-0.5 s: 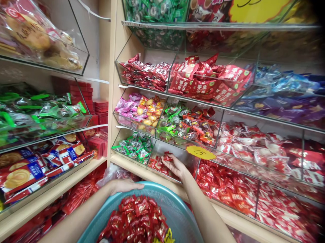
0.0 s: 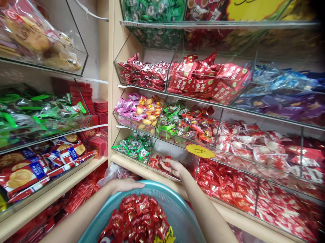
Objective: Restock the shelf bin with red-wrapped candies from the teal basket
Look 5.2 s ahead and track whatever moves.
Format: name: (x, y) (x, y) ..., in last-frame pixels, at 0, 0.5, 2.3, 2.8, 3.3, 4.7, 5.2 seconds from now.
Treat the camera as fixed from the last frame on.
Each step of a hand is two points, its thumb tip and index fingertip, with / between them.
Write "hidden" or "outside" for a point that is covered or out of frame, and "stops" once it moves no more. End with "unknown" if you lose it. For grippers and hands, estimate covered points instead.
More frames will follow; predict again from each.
teal plastic basket: (142, 223) (141, 224) (139, 226) (139, 229) (139, 240) stops
handful of red-wrapped candies: (166, 163) (158, 161) (157, 161) (160, 160) (165, 184) (163, 208) (164, 207)
right hand: (161, 161)/(163, 160) (150, 164)/(155, 162) (152, 163)/(154, 161) (159, 153)/(159, 156) (162, 179)/(159, 178) (161, 213)/(159, 203) (167, 210)/(164, 201)

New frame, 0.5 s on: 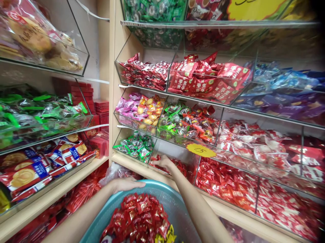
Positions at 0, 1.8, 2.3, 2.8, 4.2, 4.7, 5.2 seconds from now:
teal plastic basket: (142, 223) (141, 224) (140, 228) (141, 238) (140, 240) stops
handful of red-wrapped candies: (158, 161) (157, 160) (161, 160) (166, 183) (164, 207) stops
right hand: (151, 163)/(155, 161) (153, 162)/(155, 160) (160, 153)/(160, 155) (163, 178)/(161, 177) (162, 212)/(160, 202) (168, 208)/(165, 200) (159, 210)/(162, 203)

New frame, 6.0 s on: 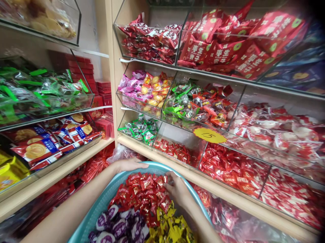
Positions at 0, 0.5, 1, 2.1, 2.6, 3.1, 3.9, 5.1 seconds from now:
teal plastic basket: (143, 210) (143, 210) (143, 209) (147, 200) (147, 201) (147, 201) (147, 201) hidden
right hand: (166, 184)/(164, 176) (166, 188)/(170, 191) (168, 184)/(172, 190) (167, 143)/(173, 146) (166, 141)/(166, 145) (170, 156)/(173, 153) (171, 148)/(174, 149) (173, 152)/(173, 149)

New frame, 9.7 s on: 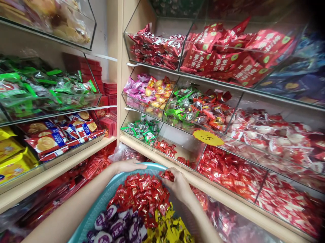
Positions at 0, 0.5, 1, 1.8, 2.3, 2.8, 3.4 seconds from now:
handful of red-wrapped candies: (167, 175) (156, 179) (162, 174) (147, 176) (154, 171) (160, 171) (167, 178)
left hand: (147, 167)/(147, 171) (146, 167)/(147, 171) (147, 167)/(146, 172) (146, 159)/(146, 167) unknown
right hand: (163, 178)/(164, 174) (156, 182)/(152, 176) (156, 177)/(157, 173) (147, 176)/(143, 175) (153, 171)/(151, 170) (154, 172)/(154, 169) (167, 179)/(165, 177)

